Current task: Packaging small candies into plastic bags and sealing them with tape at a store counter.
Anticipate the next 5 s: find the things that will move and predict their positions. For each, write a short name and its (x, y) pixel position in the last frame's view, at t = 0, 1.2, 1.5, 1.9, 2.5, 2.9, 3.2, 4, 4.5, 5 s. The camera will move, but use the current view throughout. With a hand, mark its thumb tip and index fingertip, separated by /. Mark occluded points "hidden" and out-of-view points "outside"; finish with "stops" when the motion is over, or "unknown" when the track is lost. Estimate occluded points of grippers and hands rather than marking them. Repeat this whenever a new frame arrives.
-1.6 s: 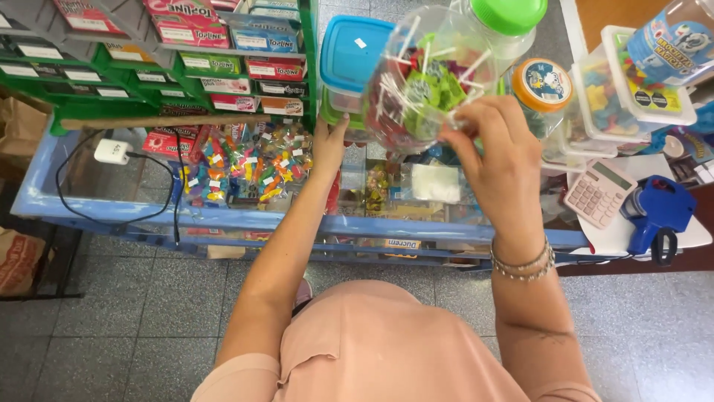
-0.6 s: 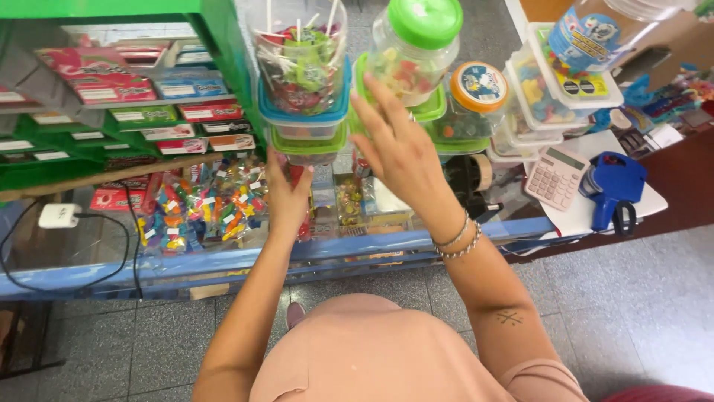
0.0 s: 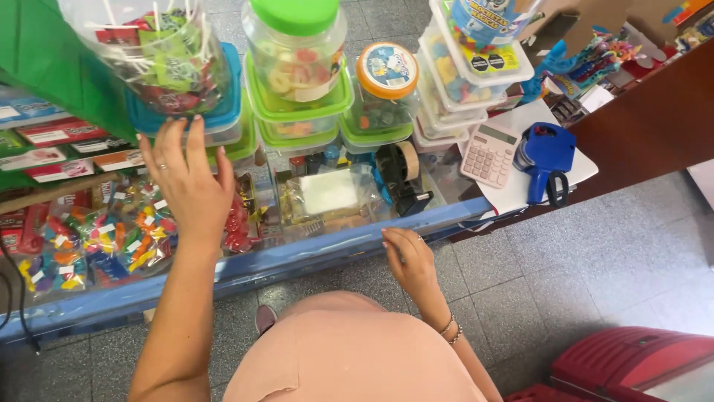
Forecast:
candy jar with round green lid: (297, 39) (297, 39) (293, 31) (318, 94) (154, 237) (136, 253) (188, 225) (303, 81) (299, 81) (292, 83)
green-lidded tub of colorful candy: (299, 103) (299, 103) (296, 100) (300, 158) (211, 263) (195, 275) (218, 262) (305, 134) stops
clear tub of brown gummies: (299, 136) (299, 136) (299, 136) (299, 136) (299, 136) (290, 125) (340, 186) (435, 255) (396, 246) (372, 247)
green rectangular tub lid: (299, 131) (299, 131) (299, 131) (299, 131) (299, 131) (288, 112) (347, 176) (451, 250) (405, 239) (381, 240)
left hand: (218, 148)/(200, 119) (268, 117)/(254, 110) (275, 99)/(260, 99) (286, 170)/(266, 138) (172, 299)/(165, 266) (150, 313)/(142, 278) (179, 284)/(171, 250) (280, 141)/(261, 130) (279, 132)/(266, 127) (271, 139)/(268, 136)
right hand: (385, 239)/(380, 231) (349, 143)/(360, 104) (322, 127)/(338, 88) (351, 209)/(358, 159) (315, 149)/(307, 132) (322, 141)/(311, 139) (379, 207)/(376, 203) (475, 288)/(475, 287) (433, 274)/(433, 272) (413, 268)/(412, 265)

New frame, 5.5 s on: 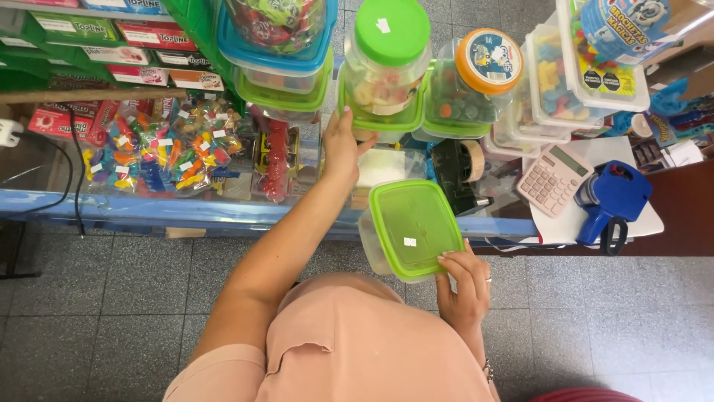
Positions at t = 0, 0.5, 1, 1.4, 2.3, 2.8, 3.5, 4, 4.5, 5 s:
candy jar with round green lid: (386, 56) (386, 75) (384, 52) (379, 70) stops
green-lidded tub of colorful candy: (382, 109) (369, 124) (373, 105) (376, 110) stops
clear tub of brown gummies: (406, 232) (405, 234) (407, 231) (353, 203) (267, 250) (278, 195) (288, 172) (289, 170) (285, 173) (281, 175)
green rectangular tub lid: (417, 228) (414, 229) (414, 226) (358, 195) (319, 192) (287, 201) (285, 220) stops
left hand: (346, 110)/(341, 106) (336, 119)/(333, 114) (342, 97)/(333, 97) (351, 263)/(305, 161) (260, 293)/(238, 205) (284, 248)/(222, 168) (285, 230)/(225, 142) (294, 200)/(323, 177) (295, 206)/(319, 183) (308, 164)/(323, 162)
right hand: (442, 263)/(441, 260) (436, 261)/(438, 257) (432, 259)/(434, 255) (372, 233)/(377, 227) (368, 203)/(366, 193) (333, 189)/(326, 174) (330, 209)/(347, 176) (319, 203)/(325, 198) stops

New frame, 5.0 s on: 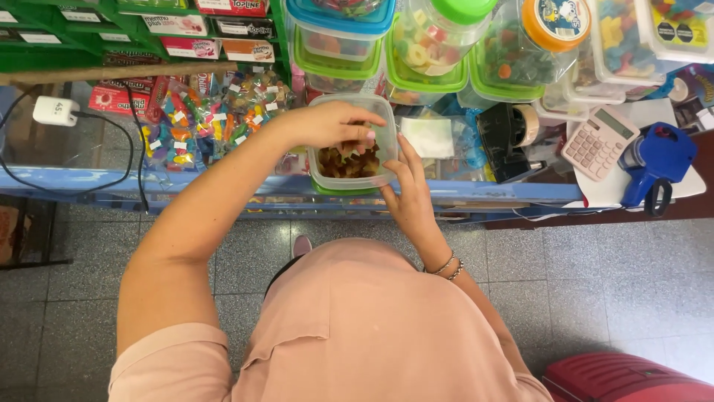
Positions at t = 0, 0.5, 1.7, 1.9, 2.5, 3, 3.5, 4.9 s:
clear tub of brown gummies: (351, 144) (352, 142) (349, 144) (349, 145) (346, 142) (346, 140) (374, 131) (374, 131)
brown gummy candy: hidden hidden hidden hidden (355, 116) (377, 143) (409, 182) hidden
left hand: (371, 133)/(381, 132) (344, 136)/(380, 123) (342, 184)/(371, 168) (352, 159)/(375, 145) (350, 126)/(373, 124) (331, 144)/(340, 148) (402, 180)/(408, 169) (352, 193)/(294, 160)
right hand: (378, 176)/(384, 167) (379, 176)/(383, 164) (378, 181)/(381, 171) (378, 181)/(381, 171) (377, 180)/(380, 168) (378, 180)/(380, 167) (409, 188)/(424, 160) (464, 139)/(462, 131)

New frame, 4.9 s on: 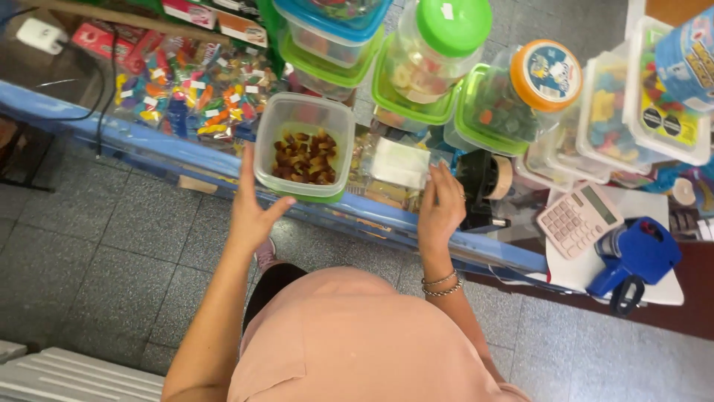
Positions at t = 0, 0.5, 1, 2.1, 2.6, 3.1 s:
clear tub of brown gummies: (305, 146) (305, 146) (305, 146) hidden (274, 143) (327, 149)
left hand: (294, 195)/(244, 145) (312, 194)/(273, 134) (293, 186)/(279, 123) unknown
right hand: (432, 176)/(431, 167) (429, 203)/(438, 192) (410, 203)/(430, 189) (563, 234)/(592, 229) (554, 249)/(581, 223) (548, 249)/(568, 219)

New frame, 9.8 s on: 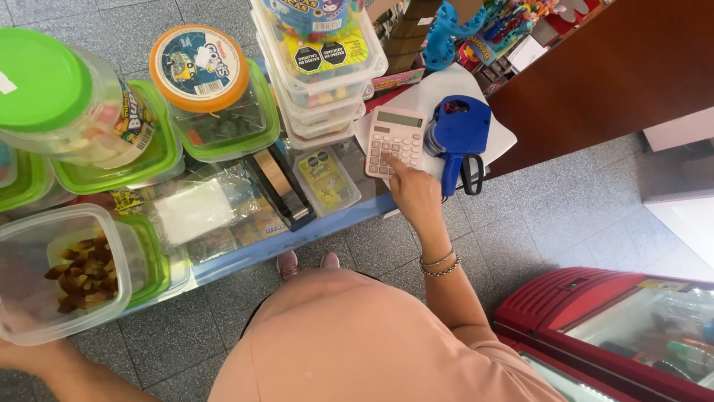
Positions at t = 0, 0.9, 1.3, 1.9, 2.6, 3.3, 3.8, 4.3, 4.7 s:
clear tub of brown gummies: hidden (75, 272) (60, 284) stops
small clear plastic bag: hidden hidden hidden hidden (109, 298) (143, 310) (126, 310) (137, 320) (139, 328)
right hand: (399, 176)/(387, 157) (302, 274)/(282, 269) (237, 224)/(230, 201) (223, 217)/(226, 199) (131, 292)/(116, 286) (166, 280)/(169, 287) (153, 283)/(152, 283) (155, 288)/(157, 288) (163, 286)/(166, 298)

